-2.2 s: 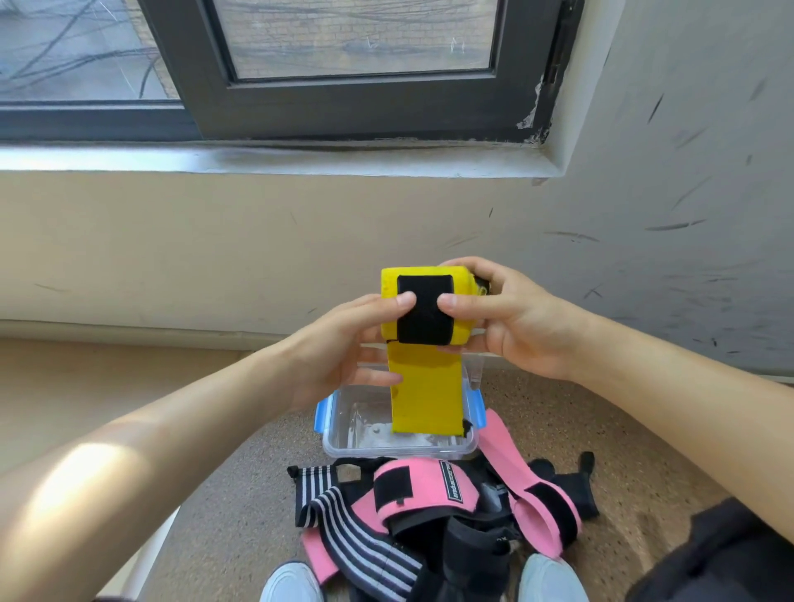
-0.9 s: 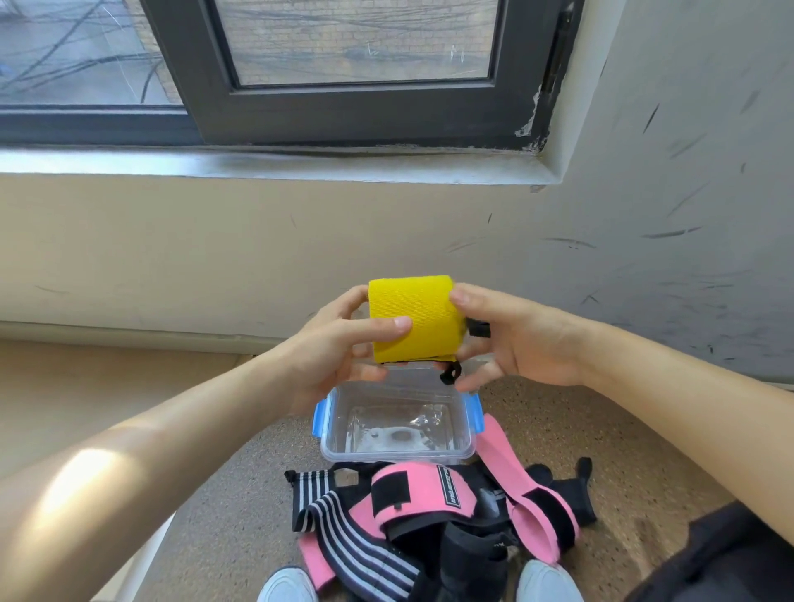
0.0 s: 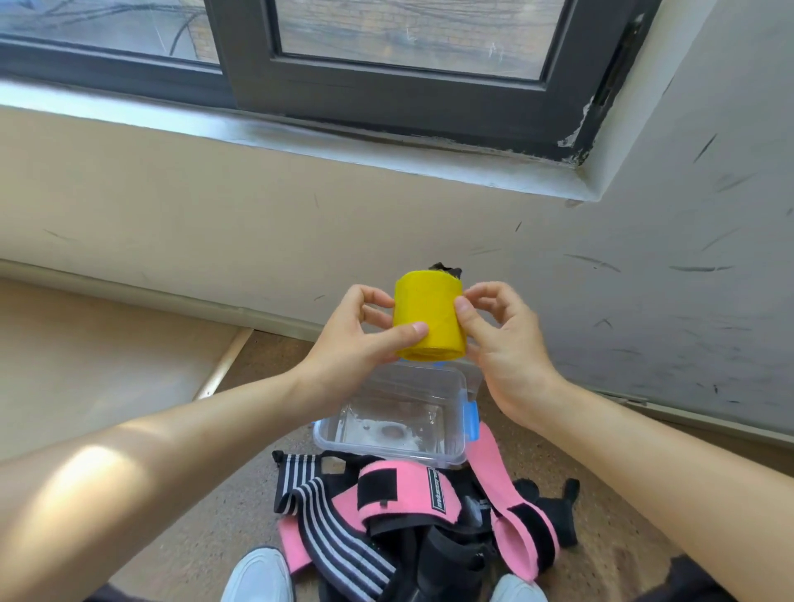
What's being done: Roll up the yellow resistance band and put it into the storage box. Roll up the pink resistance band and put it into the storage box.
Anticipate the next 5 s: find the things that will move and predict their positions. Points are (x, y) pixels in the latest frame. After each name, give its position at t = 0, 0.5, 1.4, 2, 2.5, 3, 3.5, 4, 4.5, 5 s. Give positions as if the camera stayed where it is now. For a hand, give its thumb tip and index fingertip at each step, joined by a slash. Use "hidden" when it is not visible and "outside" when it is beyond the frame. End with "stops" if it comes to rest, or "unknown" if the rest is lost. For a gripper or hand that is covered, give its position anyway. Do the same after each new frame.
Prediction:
yellow resistance band: (429, 315) (417, 332) (361, 407) (350, 406) (366, 420) stops
pink resistance band: (395, 492) (395, 492) (395, 492) (395, 492) (395, 492) (409, 505) (377, 509) (396, 495) (408, 486) (404, 419)
pink resistance band: (514, 506) (514, 506) (514, 506) (514, 506) (514, 506) (514, 506) (514, 506) (512, 503) (525, 482) (558, 411)
left hand: (422, 328)/(395, 307) (400, 353)/(393, 331) (358, 439)/(328, 385) (357, 438)/(330, 385) (372, 453)/(365, 429) (391, 540)/(392, 472) (386, 521)/(372, 490) (422, 487)/(411, 479) (429, 477)/(426, 459) (434, 390)/(437, 382)
right hand: (449, 295)/(467, 288) (398, 344)/(429, 315) (352, 408)/(380, 398) (355, 416)/(368, 408) (420, 460)/(420, 451) (459, 522)/(441, 474) (429, 500)/(429, 497) (507, 493)/(512, 481) (531, 475)/(522, 464) (548, 383)/(529, 364)

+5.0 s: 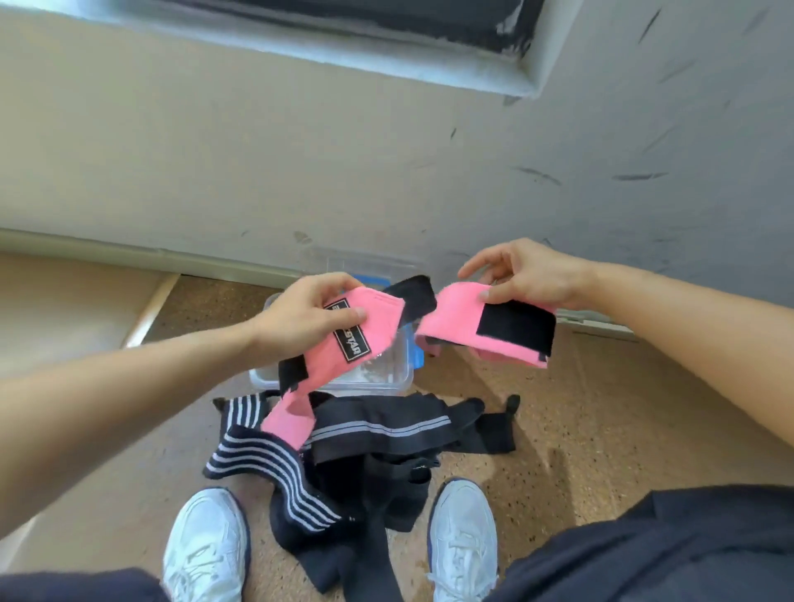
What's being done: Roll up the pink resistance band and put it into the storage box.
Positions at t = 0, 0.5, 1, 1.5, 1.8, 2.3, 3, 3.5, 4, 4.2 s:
pink resistance band: (333, 348) (276, 361) (250, 359) (285, 360) (281, 363) (236, 363) (242, 362) (228, 365) (266, 348) (270, 347)
pink resistance band: (486, 325) (433, 352) (398, 327) (428, 325) (387, 326) (382, 330) (341, 303) (379, 289) (426, 365) (401, 398)
left hand: (362, 315)/(365, 307) (395, 321)/(404, 278) (344, 300)/(336, 302) (393, 291)/(404, 260) (379, 284)/(362, 295) (372, 289)/(340, 293) (317, 249)/(325, 254) (321, 267)/(327, 244) (350, 205)/(342, 227) (357, 196)/(351, 218)
right hand: (481, 300)/(463, 282) (414, 312)/(410, 295) (452, 302)/(440, 289) (414, 272)/(410, 260) (403, 295)/(402, 286) (393, 321)/(387, 302) (395, 350)/(413, 349) (475, 221)/(463, 212) (400, 265)/(382, 259) (369, 304)/(360, 312)

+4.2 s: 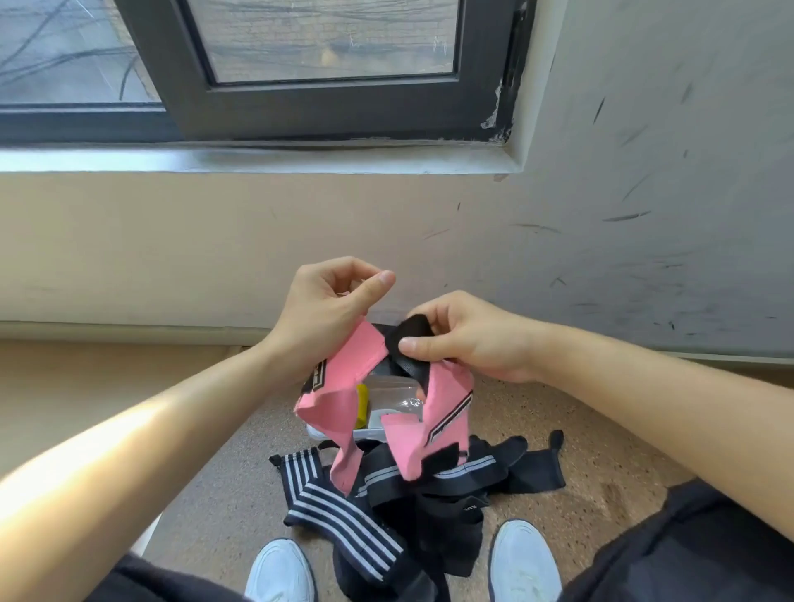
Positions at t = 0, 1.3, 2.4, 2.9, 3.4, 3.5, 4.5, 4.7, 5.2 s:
pink resistance band: (335, 391) (401, 364) (388, 299) (395, 276) (398, 273) (396, 272) (386, 278) (393, 279) (418, 337)
pink resistance band: (437, 416) (496, 398) (429, 373) (404, 375) (418, 367) (420, 369) (401, 374) (415, 375) (450, 405)
left hand: (389, 273)/(386, 287) (396, 350)/(386, 357) (381, 289)/(381, 278) (387, 289)/(386, 269) (393, 290)/(394, 270) (391, 289)/(392, 266) (394, 284)/(388, 284) (396, 287)/(394, 290) (390, 315)/(402, 289)
right hand: (406, 350)/(400, 357) (475, 340)/(473, 344) (426, 297)/(411, 292) (414, 294)/(406, 283) (412, 287)/(423, 281) (409, 283)/(440, 279) (414, 283)/(424, 276) (425, 276)/(434, 274) (430, 316)/(420, 297)

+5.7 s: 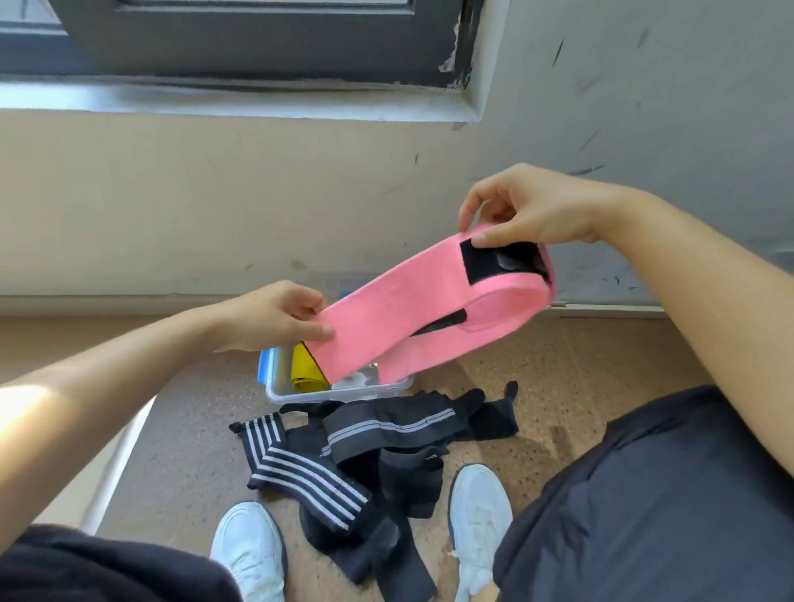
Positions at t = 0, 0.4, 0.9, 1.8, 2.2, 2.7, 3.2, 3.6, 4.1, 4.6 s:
pink resistance band: (403, 302) (388, 289) (360, 234) (472, 55) (550, 91) (474, 242) (447, 252) (419, 259) (396, 263) (367, 239)
pink resistance band: (484, 325) (428, 352) (353, 336) (386, 353) (436, 409) (393, 427) (378, 383) (365, 365) (357, 364) (350, 370)
left hand: (341, 334)/(328, 337) (359, 262)/(365, 264) (333, 205)/(342, 197) (387, 253)/(424, 224) outside (497, 57)/(496, 21) (452, 120)/(457, 142) (411, 165)/(431, 145) (392, 159)/(397, 165) (346, 155)/(359, 133)
right hand: (473, 241)/(464, 235) (439, 286)/(427, 283) (383, 231)/(377, 217) outside outside (544, 60)/(511, 100) (482, 147)/(467, 143) (453, 153)/(437, 157) (414, 169)/(410, 158) (395, 113)/(373, 133)

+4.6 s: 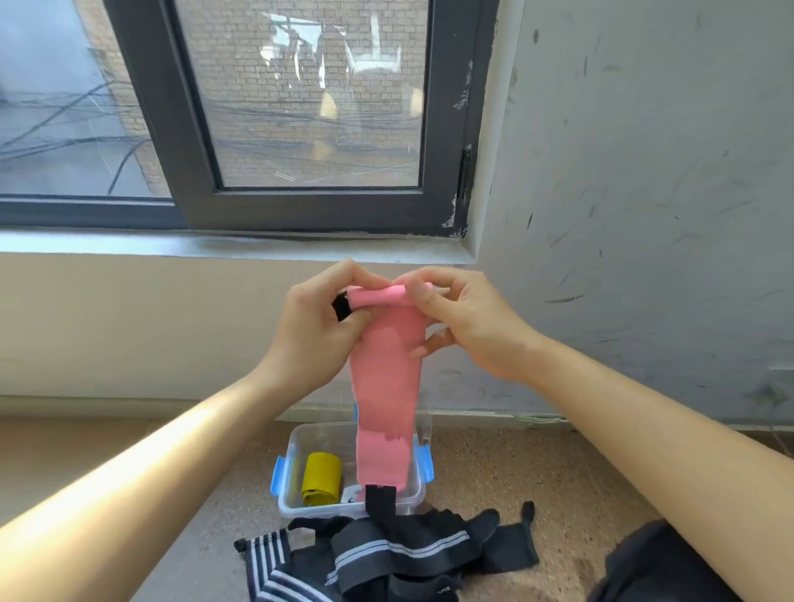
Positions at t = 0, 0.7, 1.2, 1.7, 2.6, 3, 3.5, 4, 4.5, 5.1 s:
pink resistance band: (386, 366) (383, 359) (373, 361) (371, 350) (385, 356) (381, 355) (383, 341) stops
pink resistance band: (368, 476) (359, 484) (352, 479) (351, 466) (370, 460) (355, 466) (366, 458) (364, 460) (372, 453) (382, 472)
left hand: (373, 307)/(383, 295) (377, 297)/(378, 284) (359, 316)/(365, 276) (368, 290)/(368, 279) (374, 300)/(378, 293) (374, 312)/(370, 286) (376, 299)/(387, 295) (376, 317)/(378, 288) (378, 299)/(379, 298) (379, 333)/(371, 281)
right hand: (407, 284)/(392, 292) (397, 305)/(396, 281) (380, 290)/(370, 284) (383, 305)/(380, 263) (395, 315)/(389, 284) (396, 289)/(385, 288) (393, 317)/(392, 284) (395, 295)/(379, 301) (389, 323)/(383, 286) (392, 303)/(383, 293)

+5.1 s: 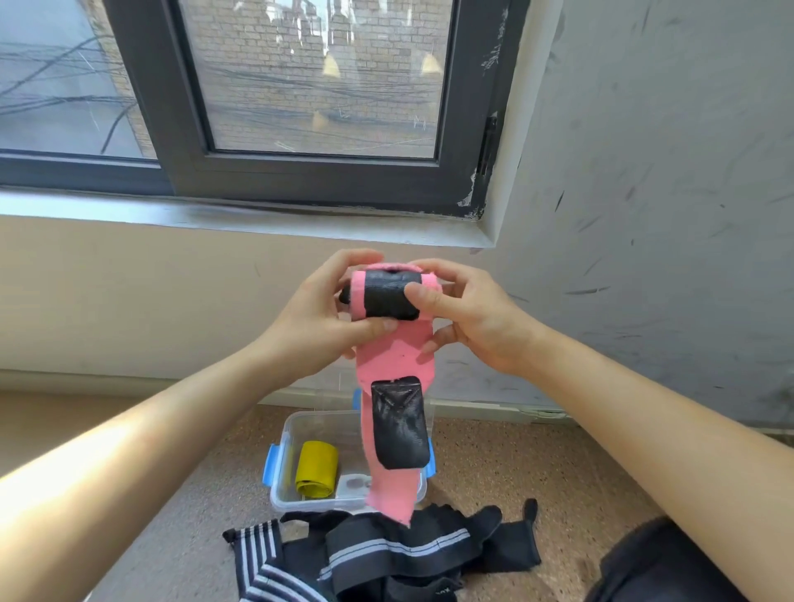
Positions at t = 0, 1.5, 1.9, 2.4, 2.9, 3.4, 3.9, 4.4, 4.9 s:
pink resistance band: (395, 335) (392, 355) (391, 346) hidden hidden hidden hidden hidden hidden
pink resistance band: (391, 487) (385, 390) (384, 384) (378, 346) (375, 362) (378, 348) (386, 343) (382, 337) (391, 328)
left hand: (392, 325)/(385, 263) (385, 294)/(395, 291) (386, 321)/(374, 285) (380, 302)/(388, 311) (384, 337)/(372, 291) (375, 310)/(378, 312) (379, 343)/(371, 293) (374, 311)/(375, 314) (381, 349)/(375, 295)
right hand: (409, 291)/(397, 278) (400, 342)/(398, 282) (400, 293)/(382, 296) (389, 335)/(389, 285) (387, 310)/(366, 309) (390, 350)/(385, 296) (398, 310)/(380, 307) (399, 349)/(387, 285) (400, 317)/(384, 306)

